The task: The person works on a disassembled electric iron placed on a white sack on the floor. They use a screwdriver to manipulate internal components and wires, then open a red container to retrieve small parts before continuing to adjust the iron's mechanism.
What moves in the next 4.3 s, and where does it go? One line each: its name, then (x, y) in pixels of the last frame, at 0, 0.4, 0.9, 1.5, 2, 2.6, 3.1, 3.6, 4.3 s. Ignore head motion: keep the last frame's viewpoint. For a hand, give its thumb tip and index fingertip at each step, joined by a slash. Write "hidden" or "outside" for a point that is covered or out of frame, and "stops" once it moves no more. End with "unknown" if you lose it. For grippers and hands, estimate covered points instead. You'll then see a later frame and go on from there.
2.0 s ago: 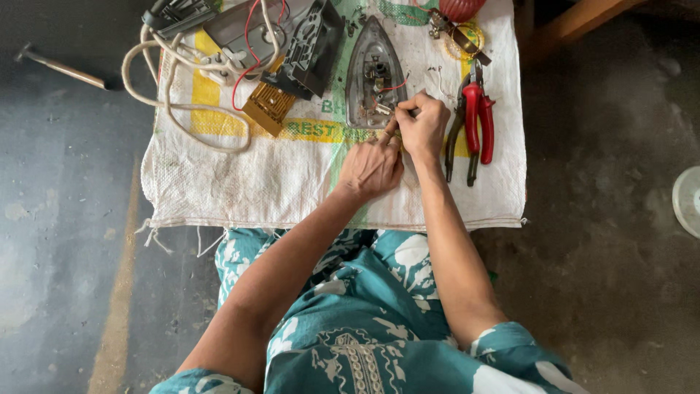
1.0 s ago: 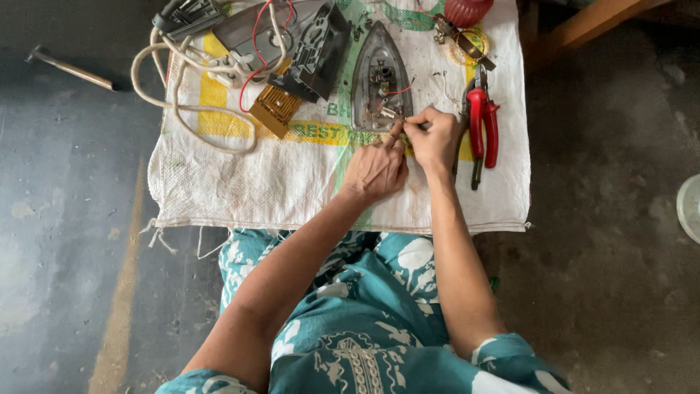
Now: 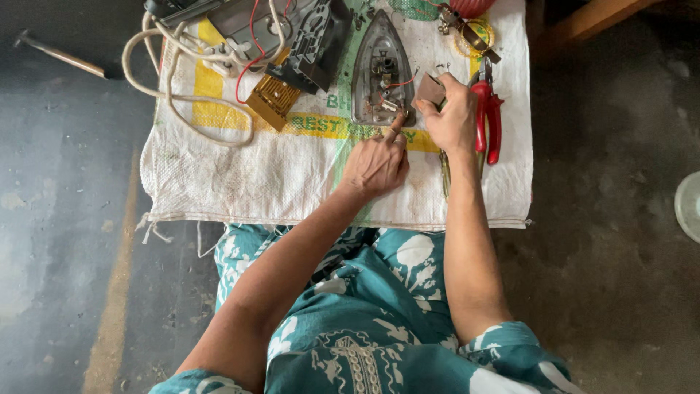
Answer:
folded brown sandpaper piece: (430, 92) (427, 98) (429, 95) (388, 100) (392, 91) (381, 100) stops
left hand: (403, 154)/(396, 145) (403, 153)/(394, 145) (400, 155)/(394, 145) (335, 113)/(334, 111) (347, 116)/(343, 111) (352, 126)/(346, 96) (356, 126)/(342, 98) (360, 132)/(350, 113) (377, 140)/(367, 107)
right hand: (416, 103)/(426, 90) (414, 108)/(422, 95) (414, 104)/(427, 98) (385, 103)/(387, 95) (386, 92)/(392, 84) (380, 101)/(384, 91) (380, 102)/(382, 89) (374, 98)/(384, 88) (377, 100)/(379, 85)

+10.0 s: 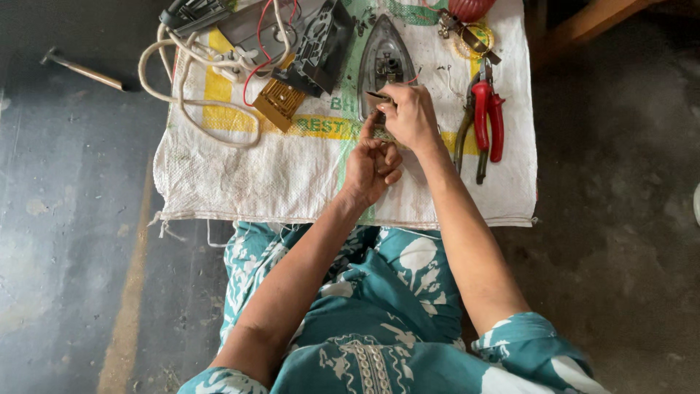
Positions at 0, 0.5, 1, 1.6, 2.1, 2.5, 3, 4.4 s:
folded brown sandpaper piece: (380, 96) (372, 98) (379, 97) (379, 100) (369, 96) (423, 96) (421, 110) (389, 104)
right hand: (380, 102)/(380, 94) (378, 101)/(379, 95) (381, 101)/(379, 96) (379, 101)/(380, 95) (378, 100)/(376, 96) (413, 103)/(418, 97) (413, 113)/(419, 107) (385, 105)/(387, 102)

